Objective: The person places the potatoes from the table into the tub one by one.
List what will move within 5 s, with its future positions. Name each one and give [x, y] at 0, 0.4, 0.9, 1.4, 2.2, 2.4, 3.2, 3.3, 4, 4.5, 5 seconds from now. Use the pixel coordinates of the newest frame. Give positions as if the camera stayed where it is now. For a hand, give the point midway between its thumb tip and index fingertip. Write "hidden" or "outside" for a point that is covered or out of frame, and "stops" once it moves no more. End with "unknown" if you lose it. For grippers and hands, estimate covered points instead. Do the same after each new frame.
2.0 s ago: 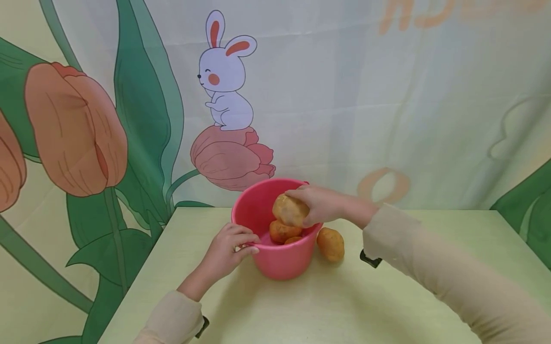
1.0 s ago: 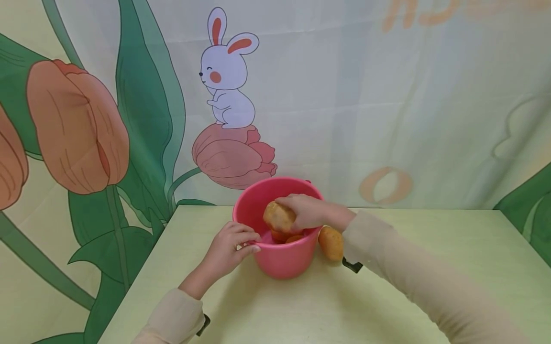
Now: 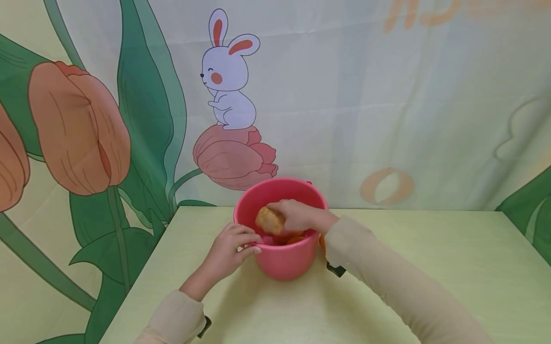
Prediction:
yellow-brown potato: [270, 221] [268, 221] [265, 223] [264, 224] [272, 241] stops
right hand: [272, 219] [269, 220] [266, 223] [264, 223] [266, 224] [267, 224] [272, 219] [273, 218] [278, 216] [280, 217] [285, 215]

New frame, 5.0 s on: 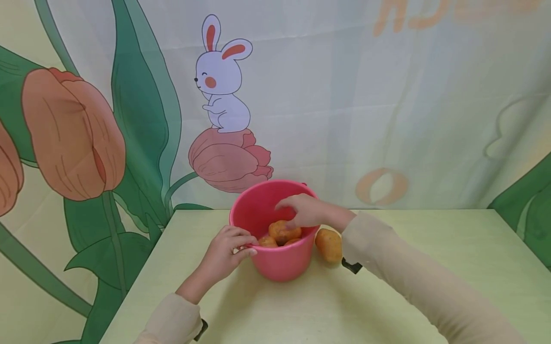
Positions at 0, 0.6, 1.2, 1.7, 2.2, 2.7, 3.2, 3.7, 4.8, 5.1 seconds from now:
right hand: [280, 217] [286, 214] [292, 214] [298, 210] [304, 206] [311, 204] [317, 204] [325, 203] [329, 220] [329, 224]

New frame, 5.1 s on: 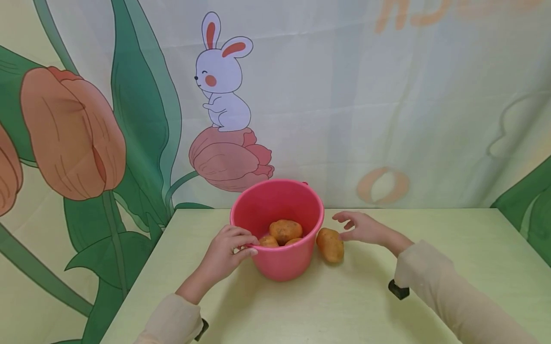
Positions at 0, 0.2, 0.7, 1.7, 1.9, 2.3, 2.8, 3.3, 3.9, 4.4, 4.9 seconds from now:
yellow-brown potato: [330, 246] [330, 246] [330, 246] [331, 245] [330, 245] [330, 245] [333, 243] [337, 244] [342, 243] [343, 241] [345, 236]
right hand: [330, 223] [330, 225] [330, 229] [325, 232] [325, 232] [323, 233] [326, 233] [330, 233] [334, 232] [336, 230] [337, 226]

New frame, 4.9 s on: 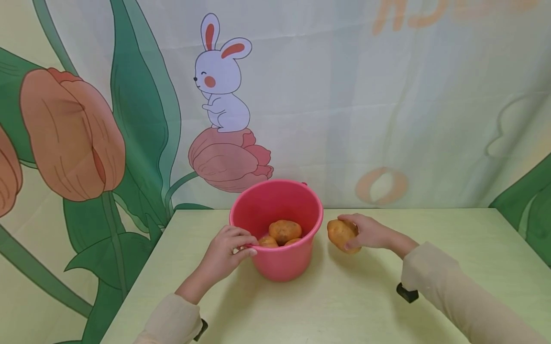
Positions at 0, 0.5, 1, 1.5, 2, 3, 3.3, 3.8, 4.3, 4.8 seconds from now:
yellow-brown potato: [343, 236] [345, 234] [347, 230] [348, 226] [348, 224] [348, 216] [348, 211] [349, 207] [348, 201] [347, 197]
right hand: [336, 226] [338, 225] [340, 222] [341, 219] [341, 216] [341, 209] [341, 205] [342, 201] [341, 196] [340, 192]

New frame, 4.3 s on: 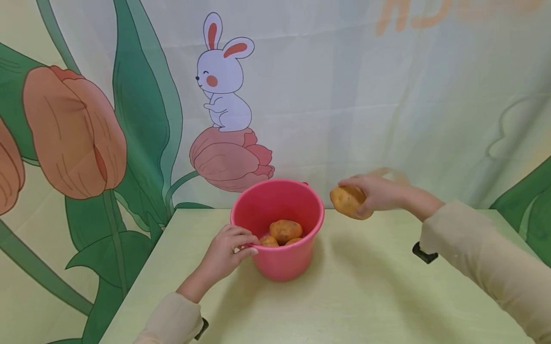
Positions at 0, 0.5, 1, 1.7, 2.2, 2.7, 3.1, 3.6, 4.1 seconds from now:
yellow-brown potato: [350, 202] [349, 198] [343, 195] [335, 195] [324, 197] [314, 198] [308, 198] [300, 201] [294, 204]
right hand: [342, 196] [341, 193] [336, 192] [327, 191] [317, 194] [308, 197] [303, 199] [296, 200] [292, 201]

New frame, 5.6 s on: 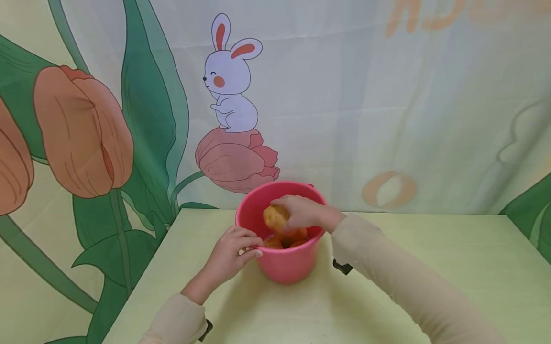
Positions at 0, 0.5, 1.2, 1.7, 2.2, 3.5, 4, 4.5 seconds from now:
yellow-brown potato: [277, 219] [273, 220] [270, 222] [267, 223] [266, 225] [266, 226] [268, 224] [272, 224]
right hand: [277, 215] [274, 217] [269, 219] [266, 221] [265, 223] [264, 220] [269, 217] [275, 214]

